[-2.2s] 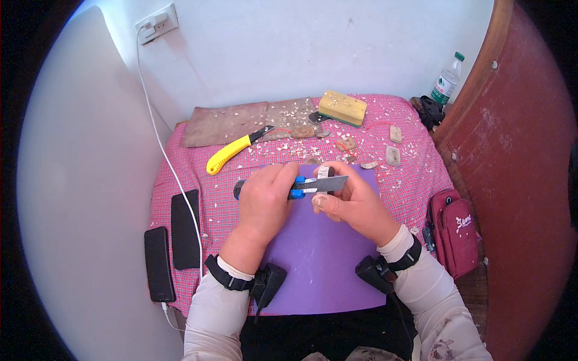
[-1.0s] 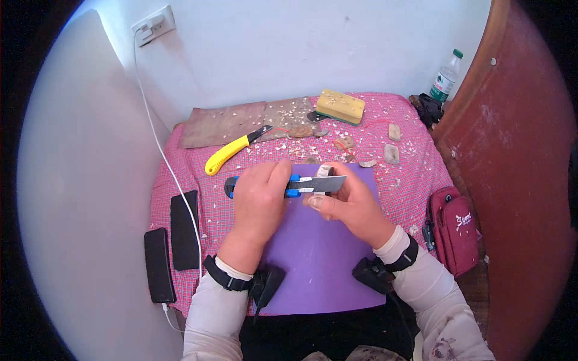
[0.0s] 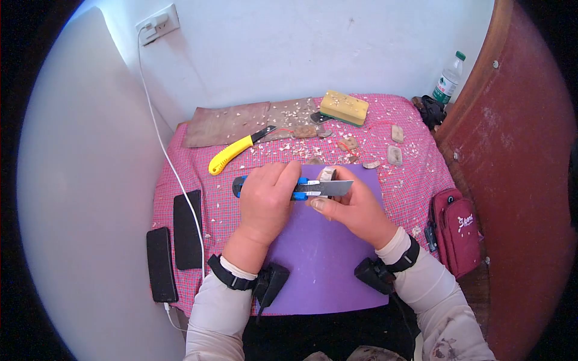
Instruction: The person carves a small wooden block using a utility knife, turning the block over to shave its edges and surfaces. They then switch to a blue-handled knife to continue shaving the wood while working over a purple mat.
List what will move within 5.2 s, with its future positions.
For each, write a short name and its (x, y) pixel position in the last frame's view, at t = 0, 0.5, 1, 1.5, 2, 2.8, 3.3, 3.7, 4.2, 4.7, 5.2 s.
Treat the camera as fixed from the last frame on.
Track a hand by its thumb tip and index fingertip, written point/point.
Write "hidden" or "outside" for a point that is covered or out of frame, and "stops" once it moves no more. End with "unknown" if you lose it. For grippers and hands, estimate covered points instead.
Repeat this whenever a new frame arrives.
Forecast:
blue and black utility knife: (295, 189) (295, 187) (299, 189) (298, 189) (291, 186) (297, 191) (285, 181) (297, 190) (293, 188) (242, 164) (298, 191)
small wooden block with dark faces: (326, 182) (330, 180) (333, 181) (332, 181) (326, 183) (329, 185) (326, 192) (332, 182) (328, 182) (319, 205) (328, 185)
left hand: (294, 182)/(297, 170) (291, 181)/(295, 166) (295, 182)/(298, 169) (295, 182)/(299, 169) (289, 179)/(292, 165) (294, 186)/(299, 170) (284, 180)/(286, 168) (296, 185)/(298, 175) (290, 182)/(293, 168) (242, 164)/(242, 147) (294, 188)/(299, 172)
right hand: (313, 204)/(316, 178) (315, 201)/(323, 175) (317, 199)/(326, 174) (316, 199)/(326, 175) (316, 204)/(319, 187) (314, 206)/(319, 185) (313, 209)/(319, 187) (318, 201)/(323, 182) (319, 201)/(318, 186) (311, 231)/(306, 214) (321, 203)/(317, 187)

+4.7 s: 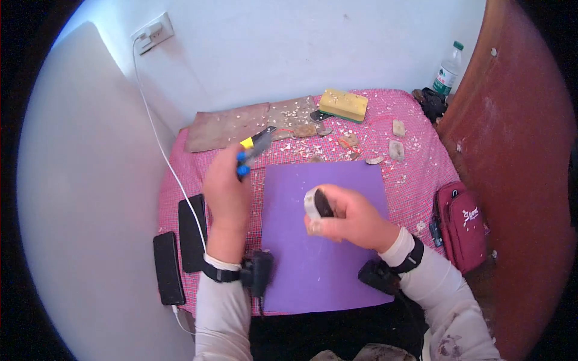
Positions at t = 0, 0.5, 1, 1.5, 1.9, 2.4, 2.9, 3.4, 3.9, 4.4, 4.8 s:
blue and black utility knife: (241, 166) (297, 191) (290, 186) (298, 192) (286, 182) (296, 192) (293, 189) (300, 194) stops
small wooden block with dark faces: (318, 204) (326, 183) (325, 181) (329, 183) (328, 192) (332, 182) stops
left hand: (242, 166)/(240, 149) (294, 188)/(297, 172) (284, 181)/(289, 166) (295, 187)/(297, 174) (284, 181)/(286, 167) (293, 191)/(300, 172) (293, 187)/(296, 174) (297, 193)/(303, 176) stops
right hand: (310, 231)/(305, 213) (320, 202)/(316, 186) (320, 202)/(317, 189) (321, 203)/(319, 189) (318, 210)/(317, 194) (320, 202)/(322, 181) (321, 205)/(325, 180) (321, 204)/(326, 176) (322, 204)/(326, 175) (322, 202)/(328, 172) (322, 203)/(330, 172)

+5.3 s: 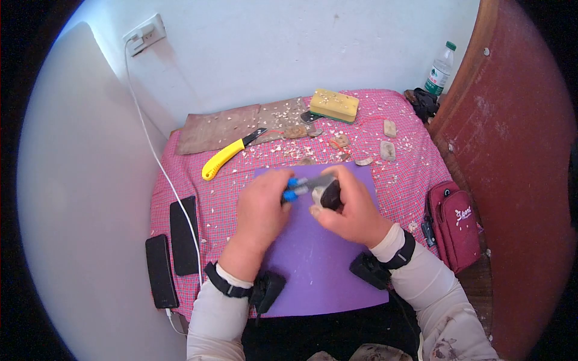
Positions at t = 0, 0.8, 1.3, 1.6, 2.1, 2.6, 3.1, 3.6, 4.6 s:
blue and black utility knife: (287, 191) (295, 199) (291, 195) (262, 176) (288, 195) (276, 188) (284, 190) (260, 177) (240, 167)
small wooden block with dark faces: (328, 193) (327, 185) (326, 184) (328, 191) (323, 182) (323, 178) (320, 179) (315, 190) (317, 198)
left hand: (285, 194)/(290, 175) (295, 195)/(297, 180) (286, 195)/(293, 176) (259, 181)/(264, 161) (283, 190)/(289, 175) (275, 189)/(280, 169) (281, 191)/(284, 172) (261, 179)/(260, 161) (243, 173)/(240, 155)
right hand: (312, 208)/(320, 178) (312, 207)/(320, 177) (311, 205)/(316, 181) (311, 207)/(314, 186) (307, 203)/(314, 180) (323, 179)/(312, 176) (320, 176)/(313, 175) (317, 190)/(307, 191) (322, 191)/(309, 196)

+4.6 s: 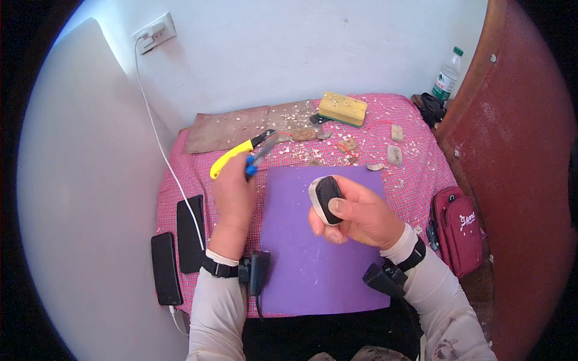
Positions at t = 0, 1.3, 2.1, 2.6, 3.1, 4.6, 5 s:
blue and black utility knife: (249, 168) (267, 176) (287, 188) (273, 179) (297, 194) (298, 195) (294, 191)
small wooden block with dark faces: (326, 200) (324, 192) (325, 186) (331, 188) (327, 189) (332, 189) (327, 189)
left hand: (251, 174)/(249, 156) (269, 178)/(267, 162) (281, 187)/(286, 170) (270, 179)/(270, 163) (293, 194)/(296, 177) (293, 193)/(295, 177) (289, 191)/(292, 175)
right hand: (332, 193)/(318, 198) (334, 186)/(316, 191) (334, 178)/(316, 183) (342, 178)/(322, 190) (339, 181)/(317, 186) (344, 178)/(321, 190) (342, 181)/(319, 191)

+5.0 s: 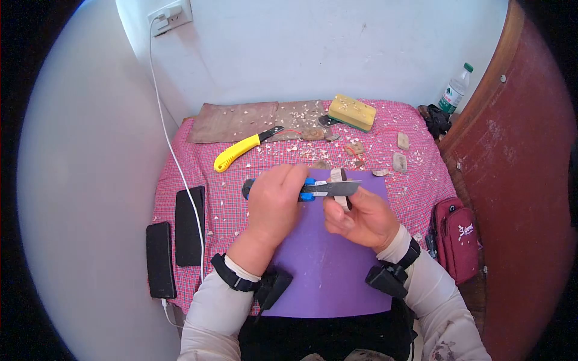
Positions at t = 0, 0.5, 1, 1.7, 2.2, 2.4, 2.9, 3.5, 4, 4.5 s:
blue and black utility knife: (303, 190) (256, 159) (305, 191) (289, 180) (305, 192) (287, 174) (277, 174) (286, 183) (287, 188) (263, 171)
small wooden block with dark faces: (340, 190) (351, 197) (340, 190) (345, 189) (340, 191) (342, 202) (337, 179) (328, 185) (323, 194) (299, 176)
left hand: (298, 188)/(303, 173) (254, 164)/(253, 150) (299, 189)/(304, 173) (285, 180)/(288, 162) (302, 190)/(307, 175) (289, 183)/(291, 167) (279, 175)/(277, 161) (295, 181)/(290, 171) (308, 199)/(304, 183) (288, 177)/(282, 168)
right hand: (355, 183)/(332, 191) (361, 196)/(336, 210) (354, 182)/(332, 189) (359, 181)/(338, 194) (354, 184)/(331, 190) (354, 187)/(331, 195) (332, 188)/(328, 182) (319, 198)/(318, 184) (315, 209)/(314, 189) (318, 204)/(317, 192)

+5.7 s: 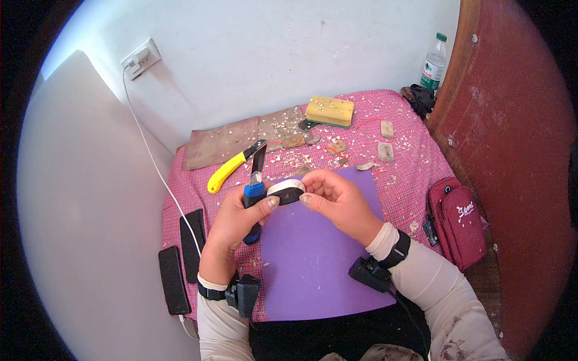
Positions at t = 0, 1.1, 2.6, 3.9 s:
blue and black utility knife: (255, 192) (266, 200) (265, 193) (243, 186)
small wooden block with dark faces: (286, 192) (298, 194) (305, 195) (300, 206)
left hand: (278, 200)/(276, 193) (292, 212)/(287, 190) (265, 200)/(265, 175) (249, 193)/(247, 170)
right hand: (303, 200)/(300, 186) (299, 212)/(300, 181) (302, 217)/(299, 182) (300, 229)/(291, 194)

